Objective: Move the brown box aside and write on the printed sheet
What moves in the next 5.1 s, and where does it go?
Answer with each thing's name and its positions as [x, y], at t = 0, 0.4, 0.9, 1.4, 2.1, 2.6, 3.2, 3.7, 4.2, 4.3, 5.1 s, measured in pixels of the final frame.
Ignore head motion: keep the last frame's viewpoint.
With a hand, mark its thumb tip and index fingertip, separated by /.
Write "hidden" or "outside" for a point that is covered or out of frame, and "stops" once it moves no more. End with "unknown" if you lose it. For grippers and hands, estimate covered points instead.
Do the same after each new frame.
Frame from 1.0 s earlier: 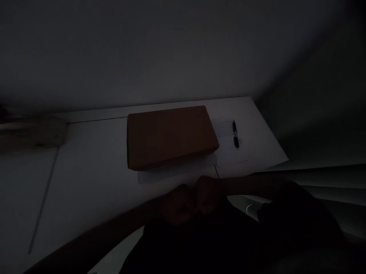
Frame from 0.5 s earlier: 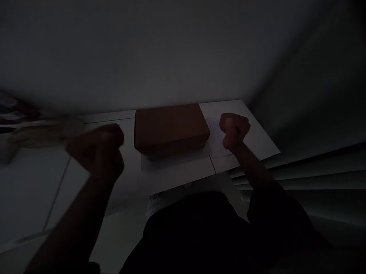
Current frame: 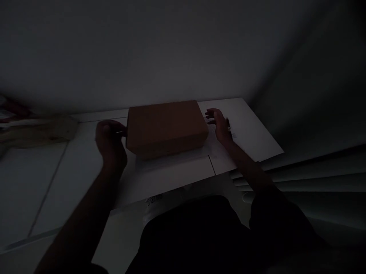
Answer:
brown cardboard box: [166, 128] [167, 127] [167, 127] [141, 132] [23, 174] [12, 183] [24, 178] [147, 144] stops
left hand: [110, 125]/[116, 128] [121, 129]/[130, 115] [129, 132]/[134, 114] [97, 145]/[98, 117] outside outside outside outside [167, 157]/[184, 142] [181, 158]/[198, 147] [240, 162]/[243, 153]
right hand: [215, 111]/[208, 112] [210, 118]/[196, 108] [206, 121]/[192, 112] [187, 117]/[170, 108] [94, 134]/[84, 124] [87, 143]/[78, 131] [91, 140]/[82, 133] [120, 127]/[112, 120] [192, 107]/[193, 112] [203, 110]/[204, 114] [231, 126]/[226, 124]

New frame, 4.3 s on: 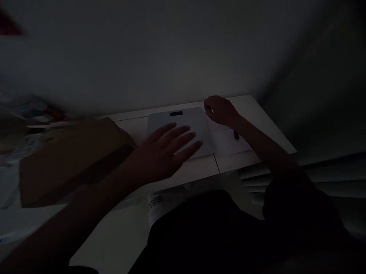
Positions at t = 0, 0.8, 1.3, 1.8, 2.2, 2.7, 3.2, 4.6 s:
black pen: [236, 134] [237, 129] [241, 116] [260, 116] [255, 118] stops
left hand: [185, 155]/[201, 144] [246, 161]/[250, 152] [246, 161]/[252, 149] [245, 161]/[247, 148] stops
right hand: [208, 108]/[209, 112] [238, 124]/[233, 122] [245, 117]/[239, 112] [246, 109]/[247, 114] [235, 121]/[241, 124] stops

